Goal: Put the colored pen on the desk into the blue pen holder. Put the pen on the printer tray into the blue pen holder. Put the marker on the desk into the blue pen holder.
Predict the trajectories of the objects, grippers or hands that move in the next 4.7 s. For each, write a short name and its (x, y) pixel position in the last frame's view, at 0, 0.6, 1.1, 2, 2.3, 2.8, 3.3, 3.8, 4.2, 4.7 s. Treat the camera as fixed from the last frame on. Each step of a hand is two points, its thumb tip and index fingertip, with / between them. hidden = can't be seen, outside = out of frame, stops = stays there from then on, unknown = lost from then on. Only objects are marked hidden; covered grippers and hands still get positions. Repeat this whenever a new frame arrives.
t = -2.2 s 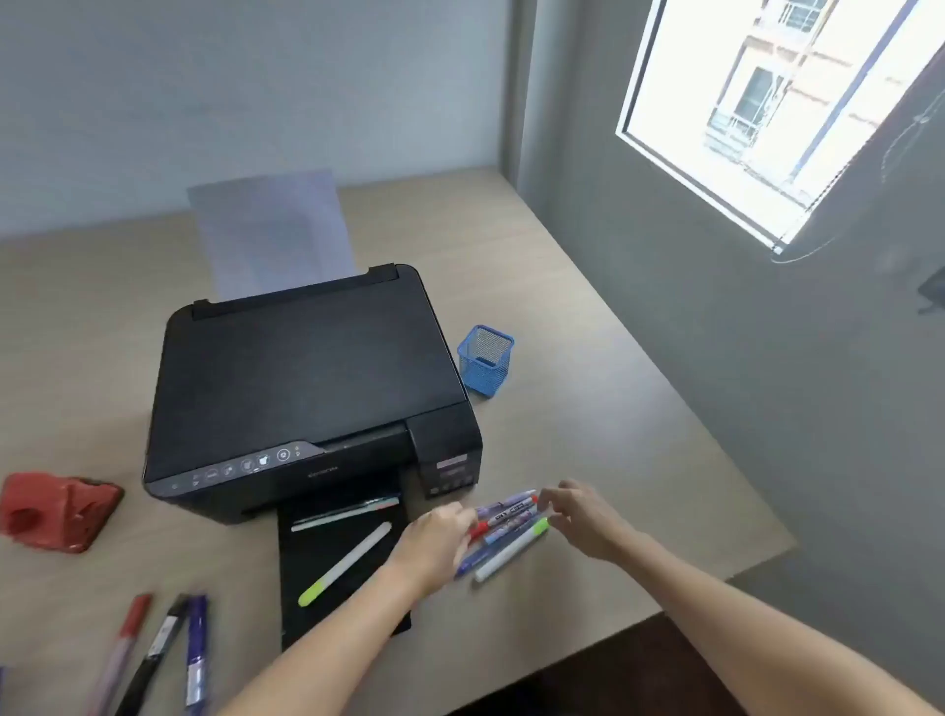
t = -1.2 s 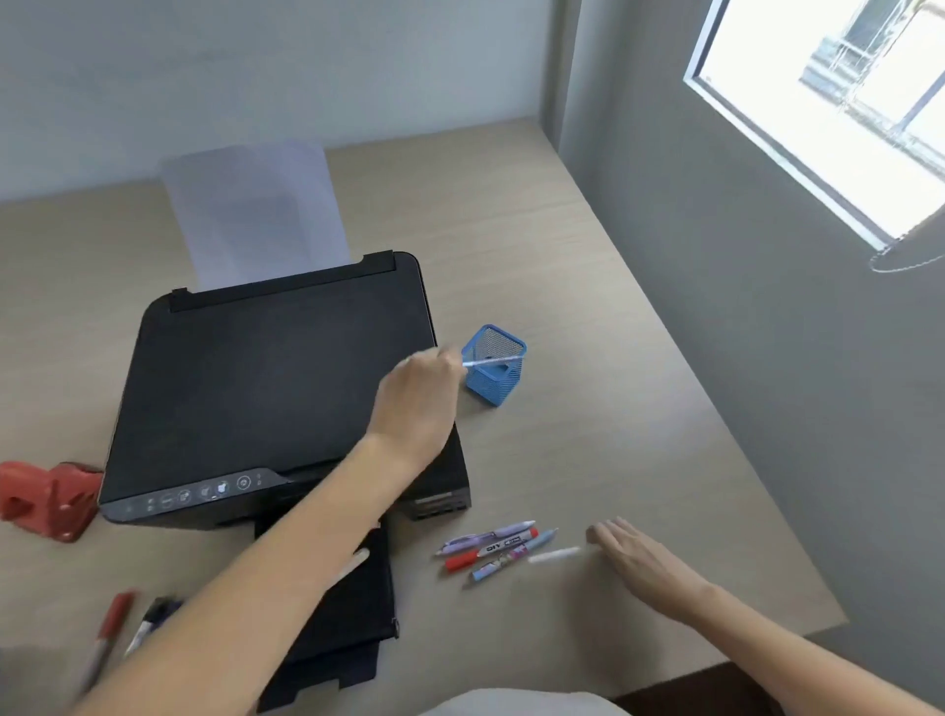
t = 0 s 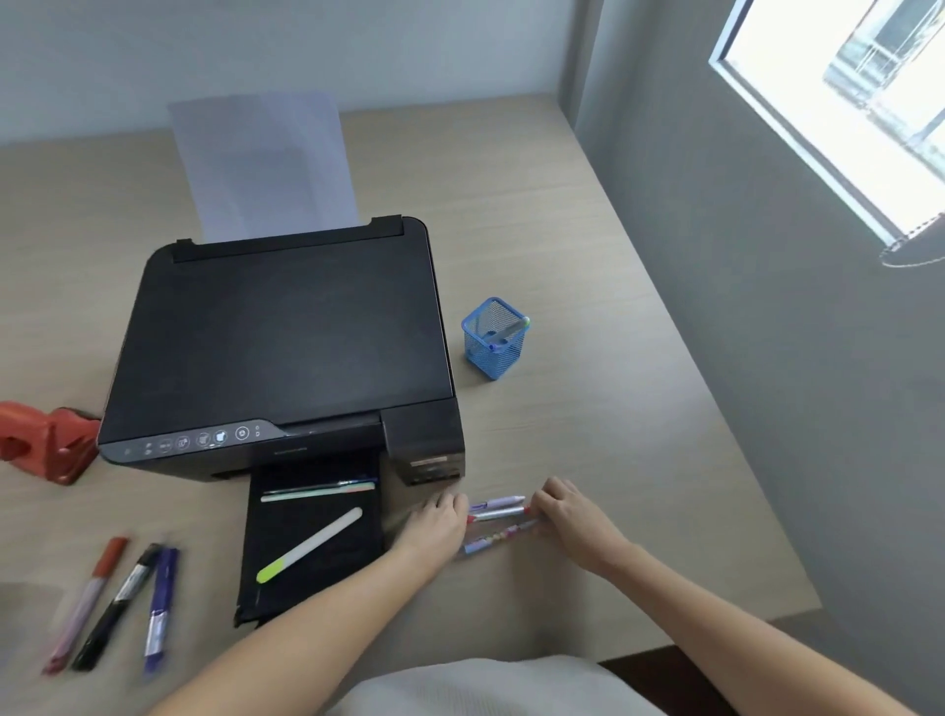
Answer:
purple pen and red pen bunch: (496, 508) (491, 306) (505, 327) (506, 319) stops
light blue patterned pen: (499, 537) (527, 325) (528, 323) hidden hidden hidden hidden hidden hidden hidden
white pen with yellow-green cap: (310, 545) (310, 545) (310, 545) (264, 550) (209, 498) (397, 300) (484, 319) stops
thin green and blue pen pair: (317, 490) (317, 490) (317, 490) (295, 497) (287, 499) (510, 300) (502, 308) hidden hidden hidden
red and black marker pair: (102, 605) (102, 605) (102, 605) (102, 605) (102, 605) (102, 605) (102, 605) (102, 605) (102, 594) (110, 588)
left hand: (441, 520)/(447, 516) (459, 322)/(468, 306) (483, 325)/(496, 301) (224, 594)/(204, 609) (156, 541)/(144, 561) (362, 289)/(370, 295) (469, 306)/(466, 298) (110, 398)/(115, 397) (82, 579)/(80, 589) (126, 613)/(112, 589)
right hand: (534, 523)/(538, 516) (553, 320)/(560, 323) (539, 328)/(528, 312) (366, 500)/(358, 480) (355, 510)/(349, 502) (559, 326)/(557, 337) (512, 300)/(526, 301) (266, 305)/(253, 315) (145, 554)/(160, 569) (170, 580)/(160, 584)

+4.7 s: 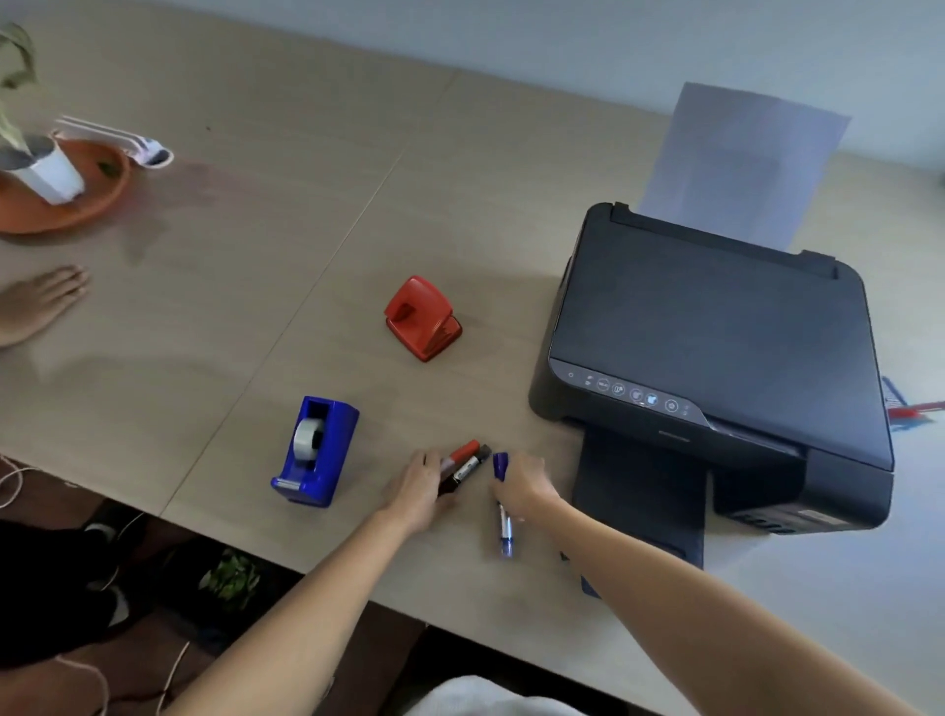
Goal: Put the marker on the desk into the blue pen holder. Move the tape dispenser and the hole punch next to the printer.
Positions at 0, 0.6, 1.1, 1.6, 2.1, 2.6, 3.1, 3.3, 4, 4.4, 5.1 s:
red and black marker pair: (456, 466) (631, 362) outside (905, 402) (883, 371) stops
blue marker: (503, 505) outside outside (927, 420) (938, 396) stops
blue mesh pen holder: (898, 406) (898, 406) (898, 406) (898, 406) (898, 406) (892, 397) (872, 395) stops
blue tape dispenser: (316, 450) (316, 450) (316, 450) (316, 450) (316, 450) (316, 450) (316, 450) (316, 450) (332, 443) (327, 448) (677, 301)
red hole punch: (422, 317) (422, 317) (422, 317) (422, 317) (422, 317) (422, 317) (422, 317) (422, 317) (422, 317) (414, 323) (814, 164)
left hand: (456, 492)/(439, 465) (603, 387)/(601, 387) outside/(923, 357) (900, 400)/(880, 393) (912, 359)/(863, 374) (899, 333)/(908, 364) outside/(921, 305) outside (343, 454)/(302, 446) (329, 451)/(299, 443) (741, 319)/(714, 303)
right hand: (502, 486)/(507, 488) outside outside (931, 433)/outside (919, 437)/outside (926, 409)/(898, 397) outside outside (447, 301)/(464, 299) (419, 323)/(423, 320) (902, 161)/(917, 161)

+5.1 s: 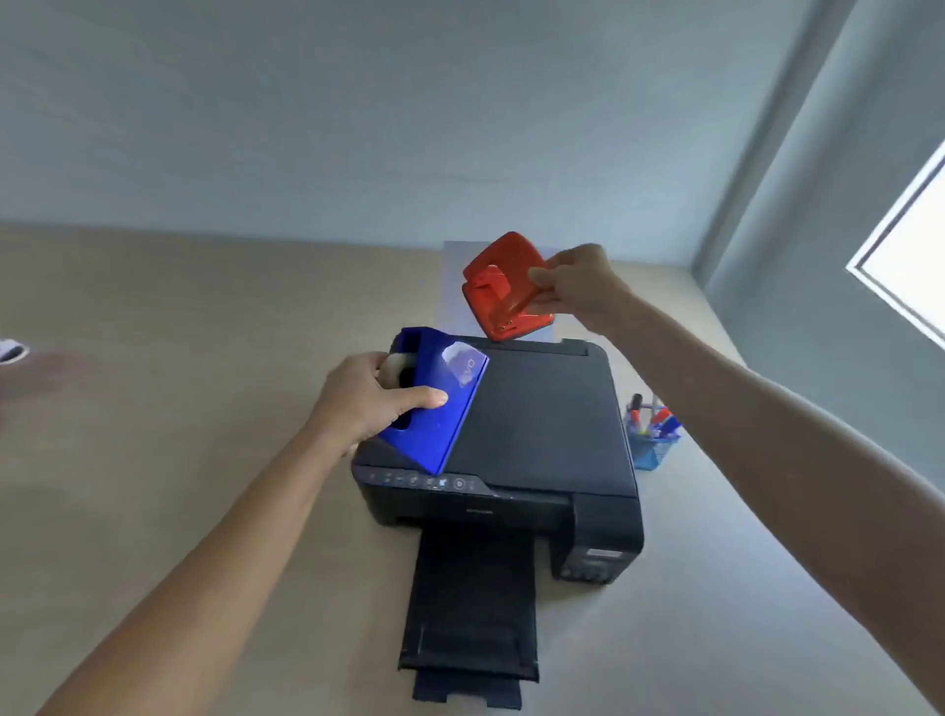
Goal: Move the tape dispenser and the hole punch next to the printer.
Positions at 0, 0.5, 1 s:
blue tape dispenser: (433, 396) (756, 493) (703, 503)
red hole punch: (506, 286) (779, 374) (729, 449)
left hand: (441, 402)/(417, 394) (761, 500)/(714, 485) (698, 516)/(654, 488)
right hand: (532, 281)/(540, 280) (809, 373)/(815, 379) (752, 449)/(761, 451)

